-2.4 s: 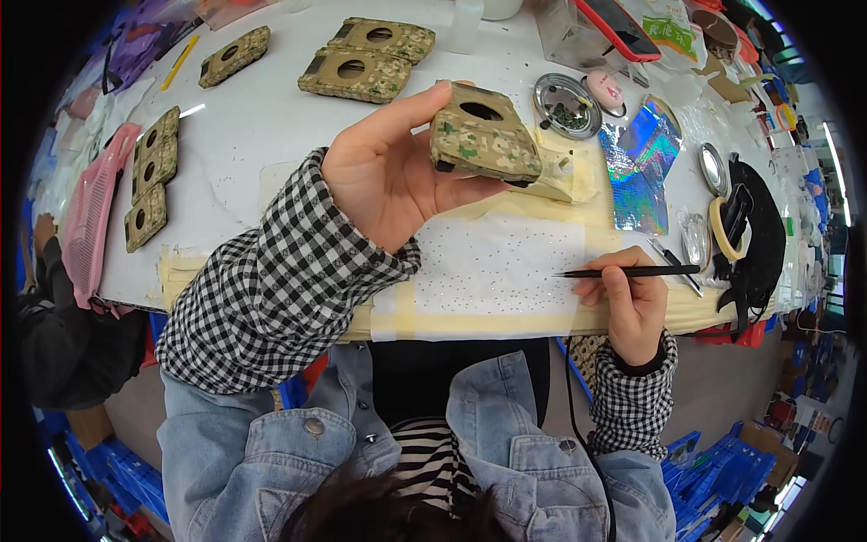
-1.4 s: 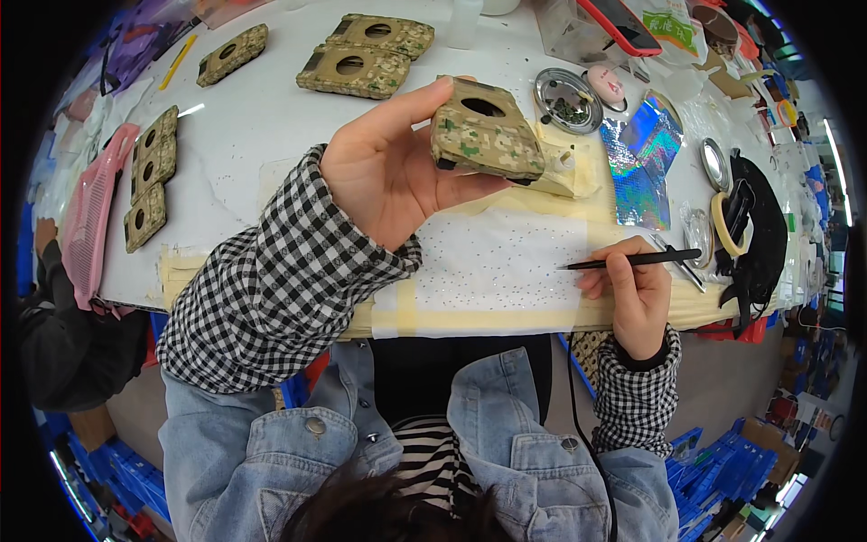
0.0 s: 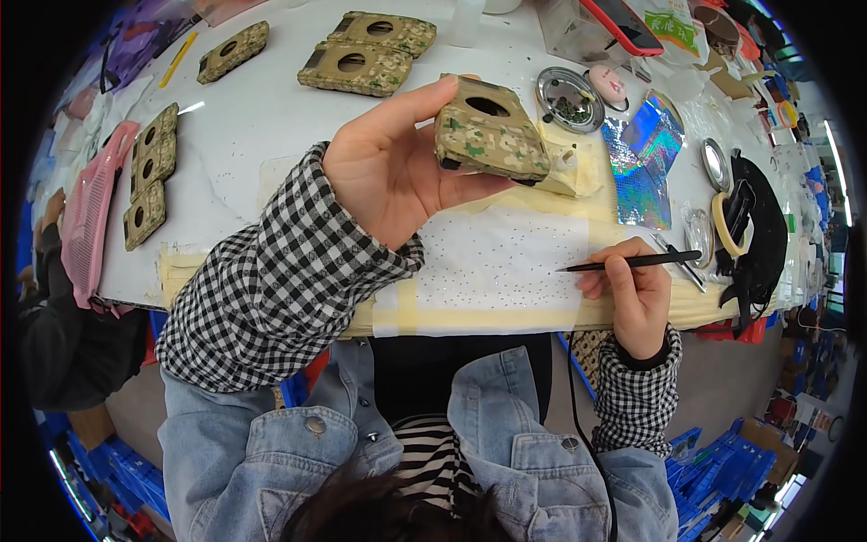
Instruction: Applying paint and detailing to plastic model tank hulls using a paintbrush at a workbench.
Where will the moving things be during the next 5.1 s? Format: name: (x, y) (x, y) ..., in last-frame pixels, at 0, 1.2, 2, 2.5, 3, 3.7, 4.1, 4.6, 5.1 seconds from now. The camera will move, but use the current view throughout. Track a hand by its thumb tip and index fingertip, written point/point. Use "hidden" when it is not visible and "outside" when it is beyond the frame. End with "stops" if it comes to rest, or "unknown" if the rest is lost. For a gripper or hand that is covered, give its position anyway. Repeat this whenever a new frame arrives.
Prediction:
black tweezers: (631, 262) (632, 261) (630, 360) (579, 375) (669, 170) (647, 160) (645, 162) (648, 168) (646, 170)
right hand: (613, 257)/(600, 261) (612, 257)/(601, 262) (591, 353)/(623, 322) (548, 360)/(572, 339) (637, 158)/(612, 146) (636, 150)/(595, 141) (634, 154)/(594, 143) stops

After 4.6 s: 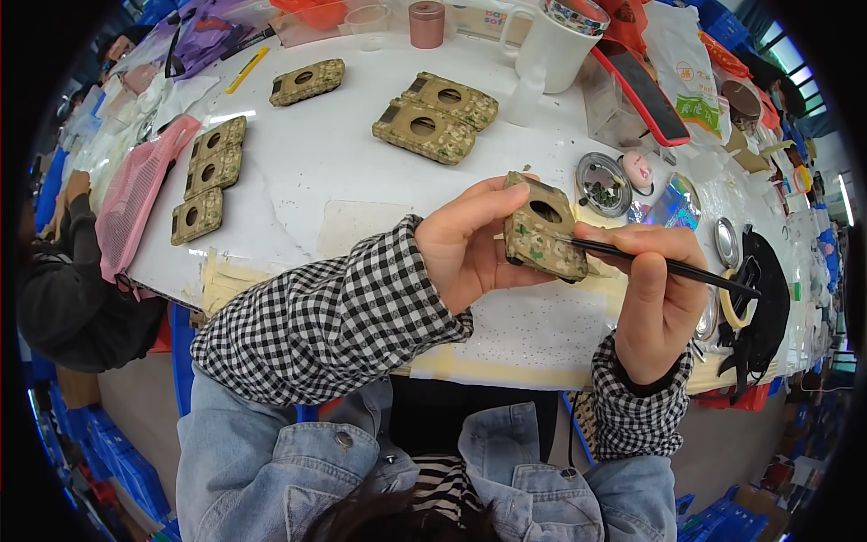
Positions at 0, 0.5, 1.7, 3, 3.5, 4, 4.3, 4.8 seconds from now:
black tweezers: (660, 264) (658, 265) (657, 267) (658, 268) (657, 267) (656, 268) (657, 267) (699, 277)
right hand: (648, 257)/(623, 239) (647, 256)/(623, 242) (651, 264)/(625, 244) (655, 265)/(625, 243) (650, 263)/(625, 244) (650, 263)/(624, 244) (649, 264)/(626, 243) (675, 259)/(661, 237)

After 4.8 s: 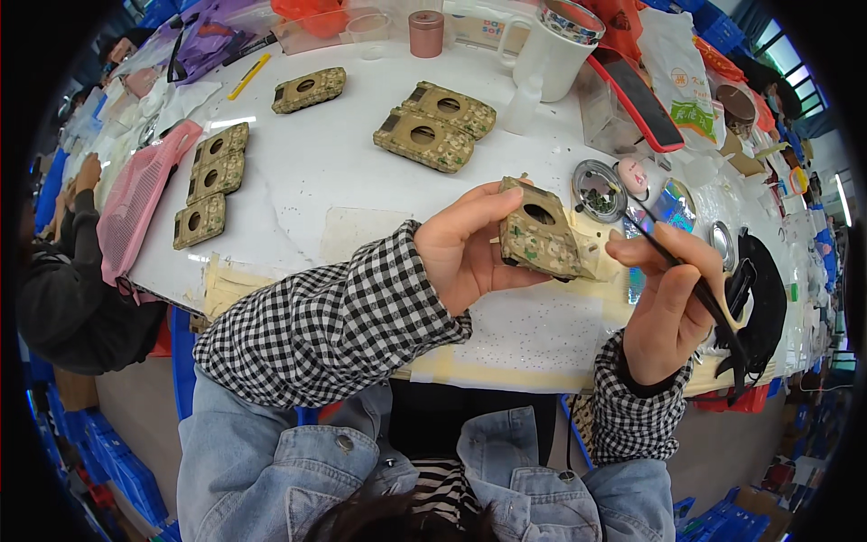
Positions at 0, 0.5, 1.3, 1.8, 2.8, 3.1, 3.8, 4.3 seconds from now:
camouflage model tank hull: (538, 230) (530, 226) (532, 234) (526, 230) (529, 239) (526, 237) (510, 199) (510, 200)
black tweezers: (691, 278) (629, 281) (636, 283) (707, 298) (647, 261) (681, 266) (634, 275) (640, 351)
thin applicator stick: hidden hidden hidden (652, 248) (586, 243) (631, 242) (605, 244) (596, 239)
left hand: (510, 184)/(541, 195) (501, 185)/(525, 188) (504, 189)/(525, 190) (499, 188)/(520, 182) (498, 190)/(522, 187) (496, 189)/(521, 186) (471, 160)/(505, 155) (474, 158)/(513, 157)
right hand: (667, 262)/(653, 241) (606, 255)/(617, 235) (614, 262)/(624, 252) (671, 257)/(681, 245) (621, 234)/(613, 229) (663, 235)/(649, 229) (618, 244)/(626, 232) (612, 352)/(611, 328)

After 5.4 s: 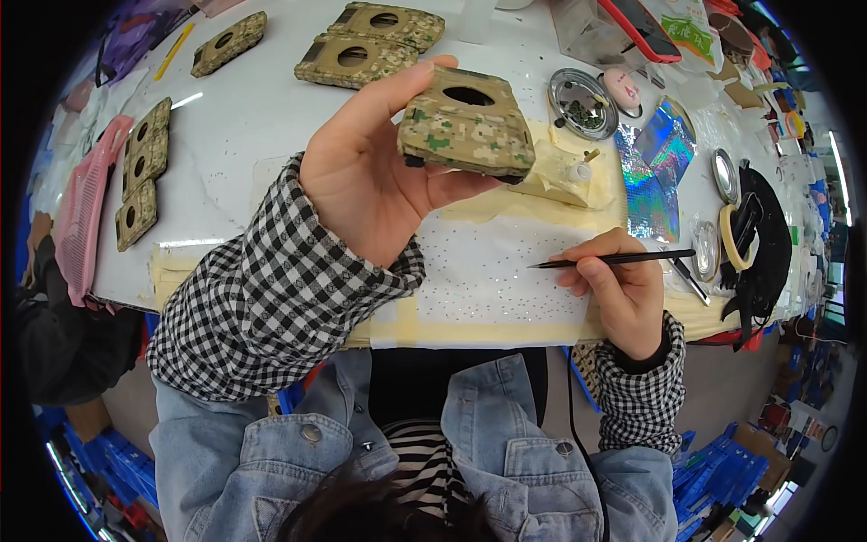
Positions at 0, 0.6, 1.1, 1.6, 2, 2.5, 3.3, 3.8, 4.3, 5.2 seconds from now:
camouflage model tank hull: hidden (469, 125) (471, 125) (473, 126) (488, 145) stops
black tweezers: (616, 259) (616, 257) (616, 255) (632, 251) (695, 153) (678, 127) (676, 137) (671, 134) (677, 144) (678, 149)

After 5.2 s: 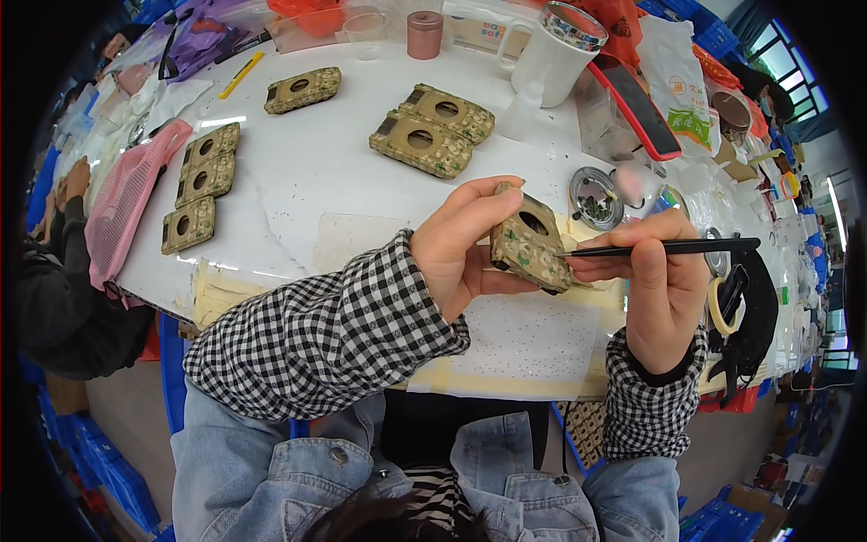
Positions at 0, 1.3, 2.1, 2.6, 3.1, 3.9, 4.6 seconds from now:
black tweezers: (660, 248) (662, 253) (661, 253) (661, 253) (662, 255) (661, 255) (717, 267)

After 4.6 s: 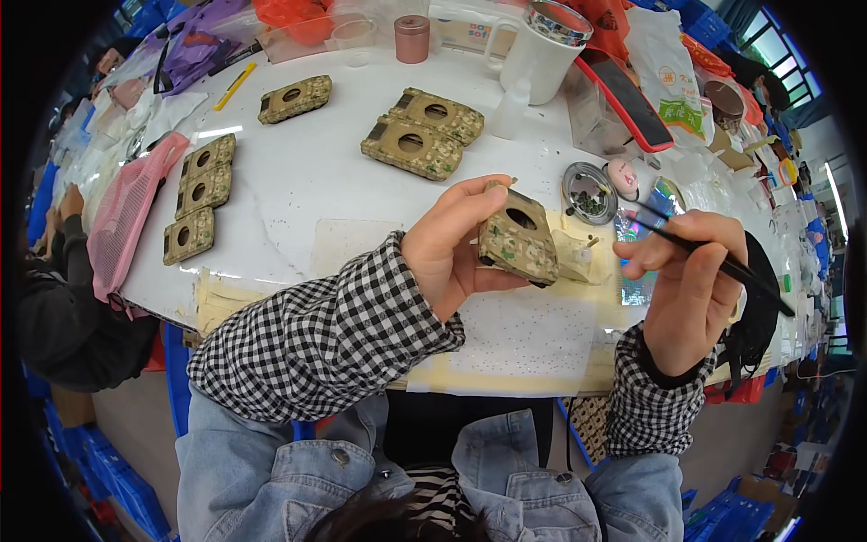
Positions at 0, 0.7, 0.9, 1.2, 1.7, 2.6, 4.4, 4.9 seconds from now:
camouflage model tank hull: (518, 236) (510, 236) (510, 238) (515, 243) (516, 246) (505, 218) (511, 215) (512, 216)
black tweezers: (709, 255) (627, 272) (667, 290) (658, 271) (644, 267) (635, 277) (552, 314) (554, 314)
thin applicator stick: (587, 245) (592, 246) (617, 243) (599, 244) (583, 245) (599, 249) hidden hidden
left hand: (489, 186)/(511, 185) (484, 194)/(511, 191) (485, 194)/(512, 194) (492, 196)/(525, 199) (493, 196)/(525, 201) (476, 174)/(509, 178) (456, 146)/(504, 168) (459, 152)/(507, 174)
right hand: (695, 247)/(669, 228) (602, 248)/(613, 238) (634, 248)/(646, 240) (631, 239)/(624, 230) (618, 232)/(607, 232) (614, 247)/(626, 241) (517, 321)/(518, 318) (518, 322)/(517, 317)

